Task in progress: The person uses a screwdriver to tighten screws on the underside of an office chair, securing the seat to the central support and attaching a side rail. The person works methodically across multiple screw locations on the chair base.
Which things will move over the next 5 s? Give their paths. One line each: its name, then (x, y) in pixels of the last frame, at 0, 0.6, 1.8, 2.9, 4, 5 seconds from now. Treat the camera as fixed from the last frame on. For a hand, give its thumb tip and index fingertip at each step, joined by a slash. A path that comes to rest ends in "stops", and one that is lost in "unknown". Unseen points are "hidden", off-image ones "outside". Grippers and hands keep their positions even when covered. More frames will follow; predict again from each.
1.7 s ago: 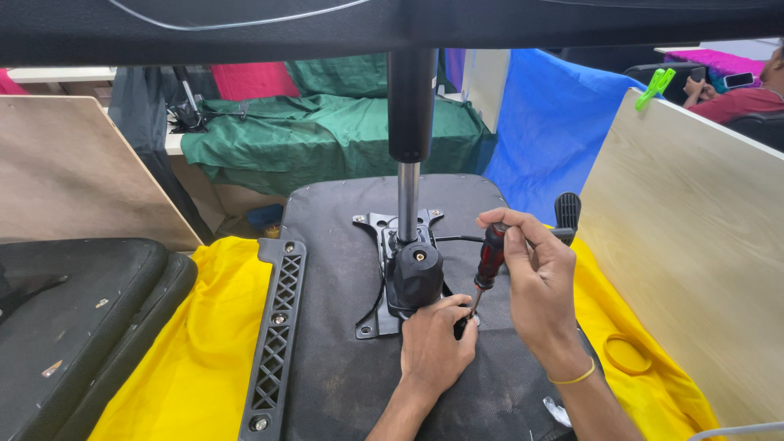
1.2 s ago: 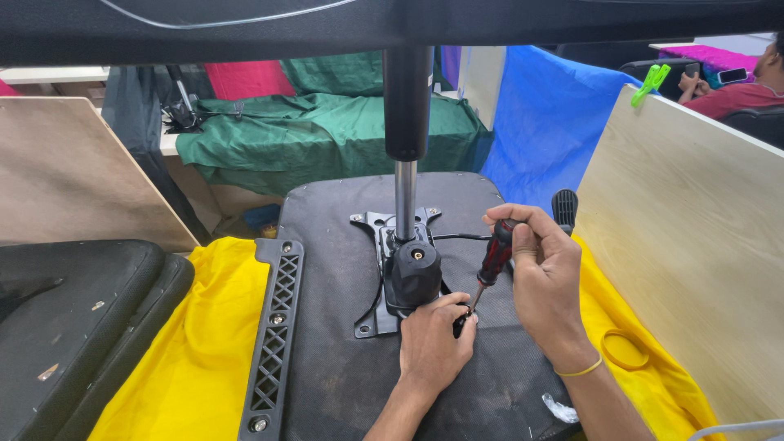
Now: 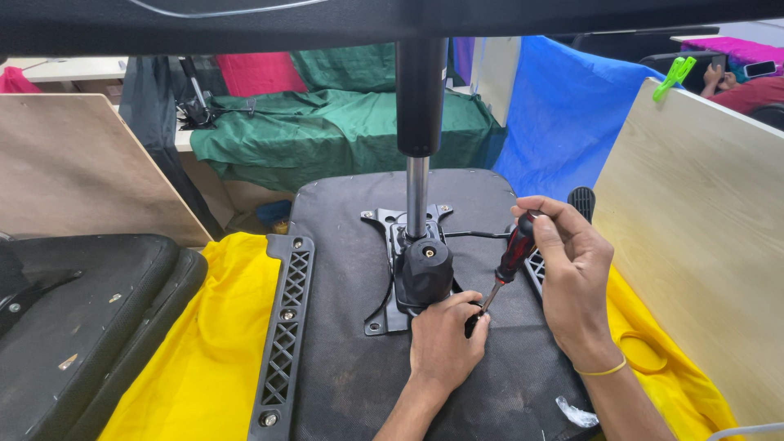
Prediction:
right hand: (538, 216)/(522, 203) (506, 230)/(509, 206) (511, 228)/(507, 207) (495, 231)/(498, 207) (509, 230)/(508, 213) (533, 234)/(518, 206)

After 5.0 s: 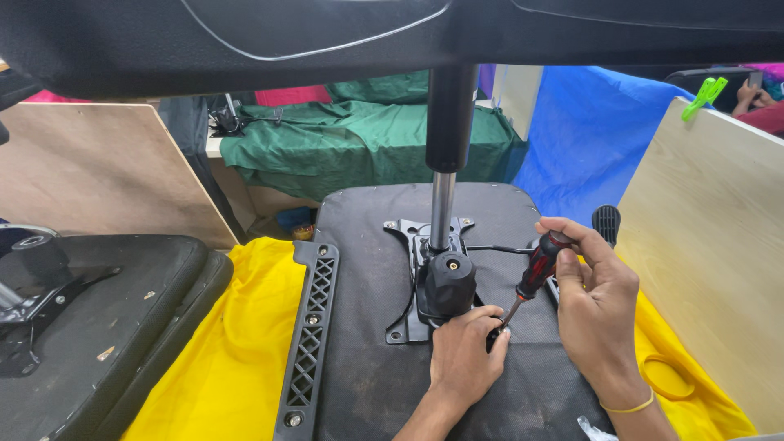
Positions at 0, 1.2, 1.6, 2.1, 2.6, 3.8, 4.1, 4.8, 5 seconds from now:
right hand: (560, 249)/(546, 221) (564, 241)/(551, 221) (534, 240)/(538, 218) (535, 239)/(540, 221) (562, 238)/(543, 223) (557, 238)/(533, 221) (529, 244)/(530, 223) (535, 240)/(530, 217) (554, 245)/(536, 227)

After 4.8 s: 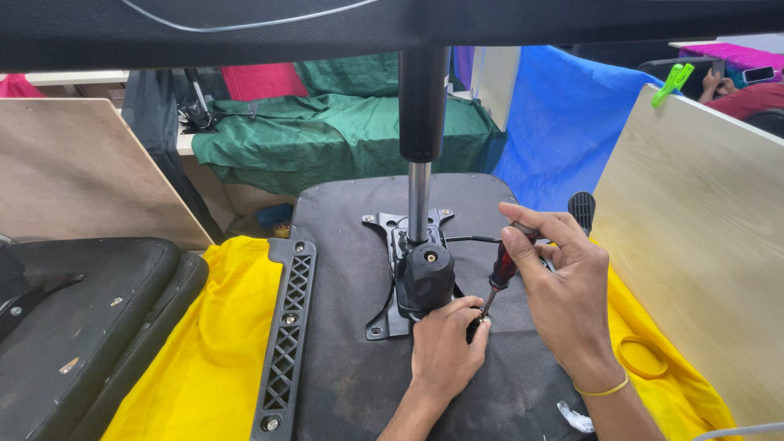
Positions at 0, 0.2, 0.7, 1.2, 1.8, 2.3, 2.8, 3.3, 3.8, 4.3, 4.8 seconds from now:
right hand: (508, 231)/(503, 208) (527, 235)/(509, 217) (513, 234)/(511, 211) (497, 237)/(499, 221) (493, 234)/(495, 214) (530, 223)/(507, 211) (546, 223)/(519, 216) (525, 225)/(511, 208) (516, 223)/(509, 213) (512, 228)/(514, 212) (514, 230)/(508, 211)

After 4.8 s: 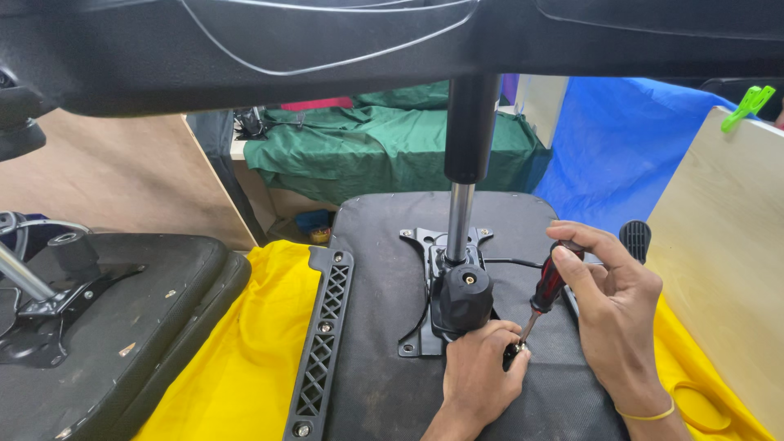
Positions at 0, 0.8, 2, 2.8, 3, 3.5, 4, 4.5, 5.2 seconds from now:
right hand: (561, 254)/(555, 234) (556, 247)/(559, 227) (568, 261)/(576, 237) (582, 258)/(560, 244) (564, 264)/(557, 247) (582, 257)/(560, 244) (592, 255)/(566, 243) (591, 258)/(576, 239) (581, 258)/(572, 238)

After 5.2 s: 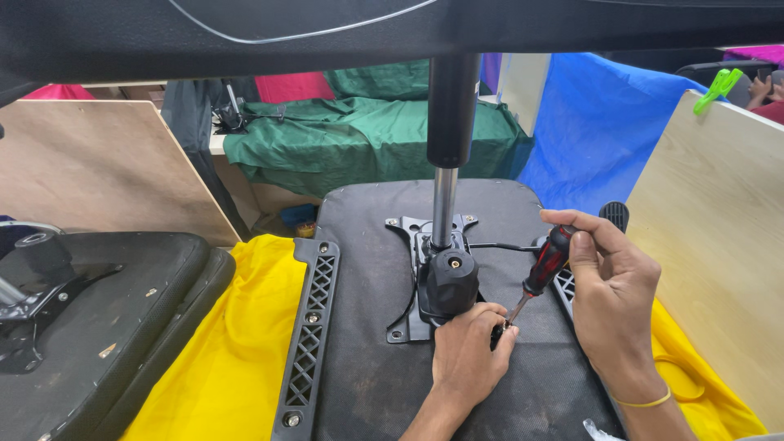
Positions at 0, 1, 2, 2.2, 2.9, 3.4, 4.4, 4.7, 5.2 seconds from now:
right hand: (561, 236)/(552, 216) (565, 238)/(542, 217) (550, 235)/(549, 212) (578, 231)/(559, 209) (582, 231)/(562, 217) (551, 239)/(552, 215) (560, 235)/(537, 219) (547, 228)/(544, 211) (567, 232)/(542, 215)

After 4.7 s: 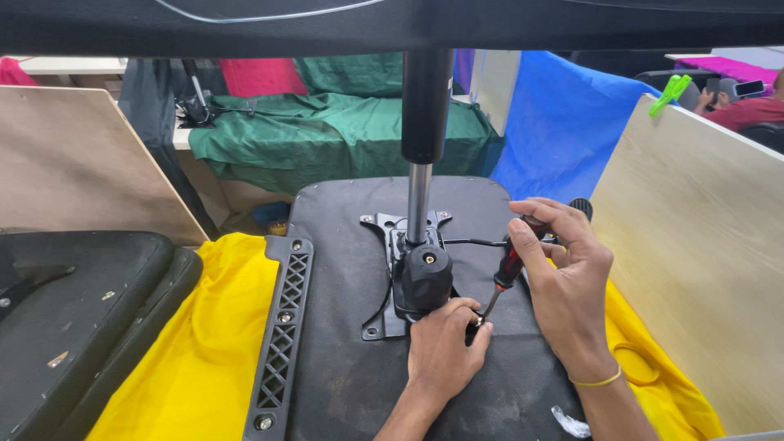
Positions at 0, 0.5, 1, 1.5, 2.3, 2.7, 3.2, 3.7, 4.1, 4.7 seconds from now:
red and black screwdriver: (507, 269) (508, 270) (507, 270) (624, 260) (666, 328) (658, 324) (634, 314) (642, 293) (674, 328) (645, 337)
small metal screw: (480, 322) (480, 320) (478, 319) (509, 298) (508, 282) (494, 313) stops
left hand: (489, 326)/(476, 325) (486, 327)/(478, 324) (482, 325)/(474, 324) (505, 308)/(498, 307) (516, 301)/(507, 282) outside unknown
right hand: (519, 227)/(516, 211) (537, 231)/(514, 214) (512, 236)/(520, 212) (661, 226)/(688, 201) (687, 281)/(697, 250) (679, 273)/(690, 243) (656, 263)/(668, 234) (664, 254)/(689, 219) (693, 278)/(717, 249) (659, 297)/(679, 270)

